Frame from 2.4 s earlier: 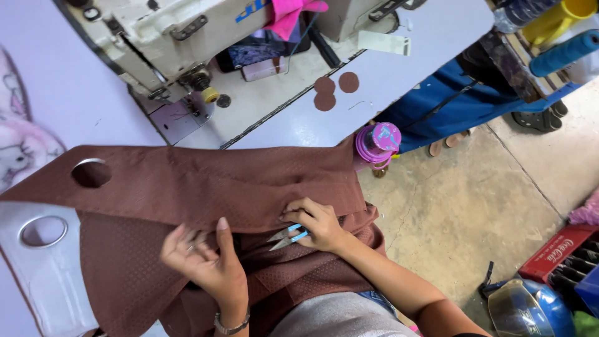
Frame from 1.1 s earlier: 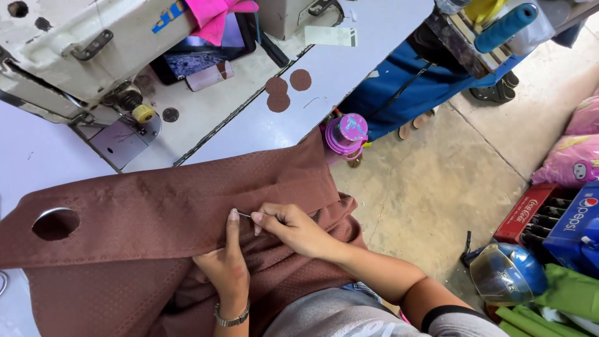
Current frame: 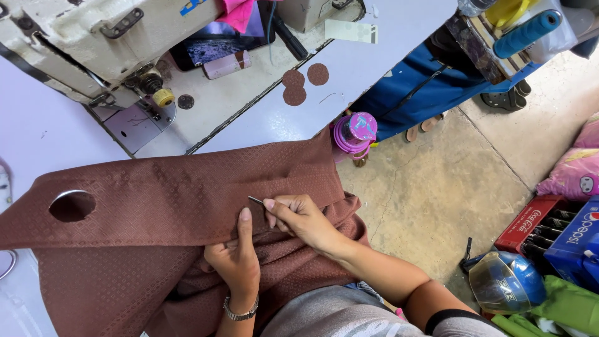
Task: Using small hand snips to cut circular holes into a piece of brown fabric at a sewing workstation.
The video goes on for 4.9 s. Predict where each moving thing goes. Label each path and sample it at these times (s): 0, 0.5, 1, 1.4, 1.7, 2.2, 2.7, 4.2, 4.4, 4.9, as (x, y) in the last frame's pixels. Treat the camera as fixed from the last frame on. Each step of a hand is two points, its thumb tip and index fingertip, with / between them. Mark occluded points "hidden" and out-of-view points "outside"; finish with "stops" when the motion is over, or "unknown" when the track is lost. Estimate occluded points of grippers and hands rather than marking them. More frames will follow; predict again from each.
brown curtain fabric with grommets: (187, 225) (181, 238) (175, 239) (174, 241) (175, 240) (175, 238) (168, 242) (170, 246) stops
small blue-handled thread snips: (267, 204) (270, 203) (267, 208) (265, 206) (265, 204) (266, 203) (260, 203) (268, 194) (266, 196) (261, 193)
left hand: (246, 213)/(254, 223) (229, 218)/(241, 224) (234, 221)/(236, 217) (235, 219)/(239, 214) (235, 218)/(241, 212) (235, 220)/(238, 210) (228, 216)/(226, 201) (237, 219)/(234, 207) (241, 220)/(237, 207) (224, 225)/(226, 204)
right hand: (268, 201)/(273, 226) (270, 199)/(270, 224) (265, 203)/(272, 228) (264, 201)/(269, 224) (260, 200)/(272, 223) (263, 200)/(274, 222) (255, 194)/(277, 223) (248, 205)/(285, 200) (247, 210)/(284, 200) (247, 209)/(281, 193)

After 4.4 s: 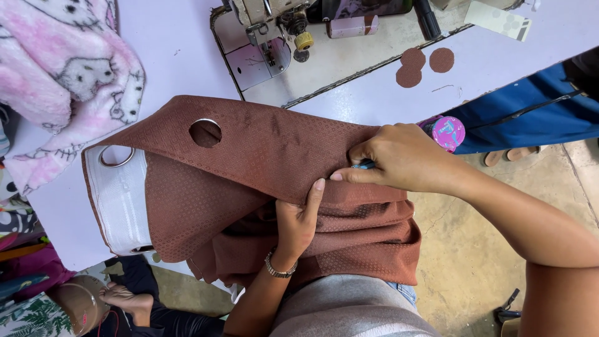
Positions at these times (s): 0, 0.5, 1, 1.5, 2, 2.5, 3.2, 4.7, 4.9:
small blue-handled thread snips: (358, 168) (355, 163) (347, 166) (348, 166) hidden hidden (341, 184) (349, 186) (350, 185)
left hand: (323, 183)/(321, 170) (307, 182)/(311, 164) (305, 185)/(309, 166) (307, 189)/(309, 171) (306, 188)/(307, 174) (309, 194)/(306, 176) (303, 191)/(303, 171) (300, 185)/(297, 163) (299, 184)/(296, 162)
right hand: (336, 175)/(374, 178) (336, 174)/(374, 171) (333, 178)/(363, 172) (341, 181)/(369, 164) (358, 168)/(374, 171) (359, 174)/(374, 181) (355, 177)/(373, 174) (345, 193)/(373, 175) (346, 192)/(373, 175)

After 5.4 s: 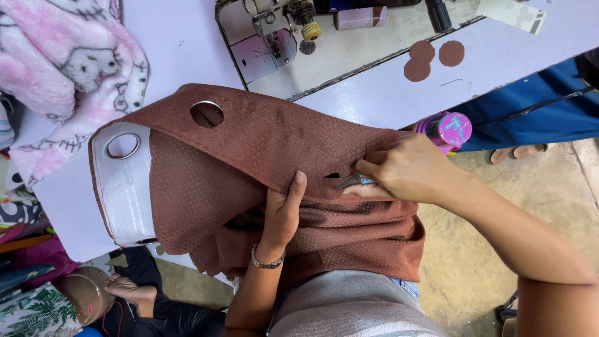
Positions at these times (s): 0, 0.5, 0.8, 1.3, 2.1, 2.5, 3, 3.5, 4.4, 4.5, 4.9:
brown curtain fabric with grommets: (253, 178) (253, 178) (252, 176) (252, 175) (252, 176) (255, 176) (257, 174) (256, 174) (284, 173) (286, 174) (290, 174)
small blue-handled thread snips: (358, 181) (357, 185) (355, 188) (352, 190) (351, 193) (357, 193) (359, 193) (356, 194) (379, 195) (382, 195) (384, 191)
left hand: (302, 176)/(298, 152) (301, 172)/(295, 145) (301, 169)/(296, 145) (301, 165)/(293, 144) (300, 162)/(304, 145) (306, 157)/(317, 144) (314, 154)/(327, 144) (317, 157)/(330, 142) (349, 163)/(347, 141) (352, 162)/(348, 140) (363, 161)/(353, 138)
right hand: (351, 190)/(370, 173) (345, 192)/(366, 182) (344, 196)/(365, 187) (335, 197)/(365, 197) (336, 196)/(361, 202) (341, 195)/(363, 202) (349, 196)/(363, 201) (348, 194)/(359, 204) (373, 185)/(376, 206) (374, 183)/(375, 205) (379, 179)/(376, 202)

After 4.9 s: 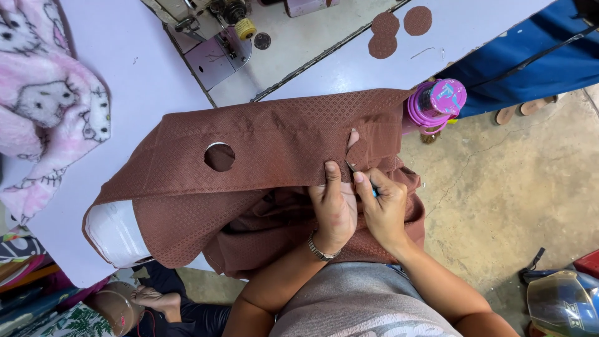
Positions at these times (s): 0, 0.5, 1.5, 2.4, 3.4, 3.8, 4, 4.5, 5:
brown curtain fabric with grommets: (266, 179) (267, 179) (254, 181) (240, 172) (227, 180) (230, 183) (227, 172) stops
small blue-handled thread snips: (365, 182) (365, 181) (390, 173) (336, 153) (366, 115) (394, 178) (352, 192) (349, 187) (342, 185)
left hand: (338, 154)/(325, 132) (333, 155)/(334, 130) (318, 158)/(318, 135) (227, 142)/(222, 136) (273, 182)/(291, 158) (344, 187)/(342, 167) (307, 157)/(306, 162) (325, 166)/(317, 157) (320, 165)/(311, 159)
right hand: (358, 170)/(360, 194) (359, 169)/(361, 197) (366, 155)/(375, 156) (317, 149)/(318, 123) (338, 118)/(342, 130) (401, 189)/(377, 182) (360, 196)/(347, 209) (348, 177)/(330, 188) (340, 171)/(322, 189)

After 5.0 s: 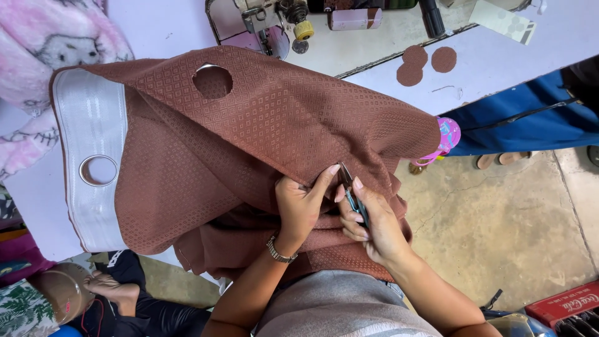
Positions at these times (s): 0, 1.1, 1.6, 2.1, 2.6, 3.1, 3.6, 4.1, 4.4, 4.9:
brown curtain fabric with grommets: (243, 159) (244, 160) (244, 162) (242, 161) (242, 162) (244, 165) (247, 167) (249, 172) stops
small blue-handled thread snips: (353, 194) (355, 188) (353, 189) (354, 187) (358, 193) (357, 183) (359, 178) (366, 178) (368, 178) (375, 175)
left hand: (334, 171)/(325, 164) (318, 171)/(318, 202) (316, 169)/(307, 207) (316, 171)/(306, 209) (316, 174)/(309, 209) (320, 176)/(308, 214) (321, 177)/(311, 215) (326, 181)/(325, 208) (323, 183)/(325, 205) (322, 188)/(327, 193)
right hand: (355, 180)/(332, 195) (356, 181)/(344, 204) (356, 183)/(340, 202) (356, 181)/(345, 204) (360, 182)/(349, 208) (358, 176)/(357, 207) (359, 175)/(372, 205) (361, 180)/(386, 205) (359, 178)/(391, 198) (358, 183)/(391, 193)

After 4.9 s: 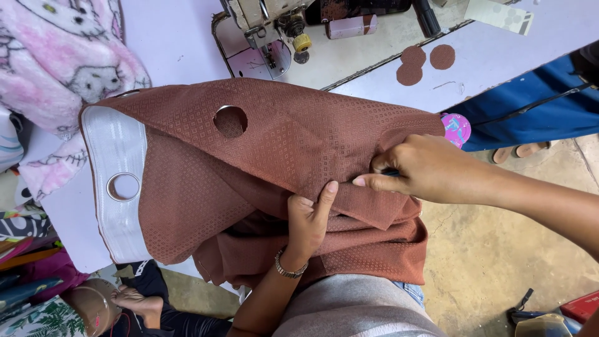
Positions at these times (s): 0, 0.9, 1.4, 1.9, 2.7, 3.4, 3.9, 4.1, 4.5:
small blue-handled thread snips: (379, 173) (366, 173) (363, 174) (365, 178) (359, 186) (366, 186) (365, 188) (364, 190) (374, 193)
left hand: (331, 190)/(336, 194) (336, 196)/(338, 191) (333, 195)/(337, 193) (326, 191)/(330, 196) (328, 195)/(327, 201) (323, 190)/(321, 203) (324, 186)/(318, 208) (323, 186)/(315, 211) (330, 185)/(310, 220)
right hand: (364, 181)/(397, 190) (354, 184)/(382, 182) (353, 189)/(382, 176) (375, 192)/(400, 167) (361, 198)/(388, 172) (359, 197)/(383, 178) (361, 199)/(382, 181) (360, 198)/(382, 185) (363, 199)/(389, 189)

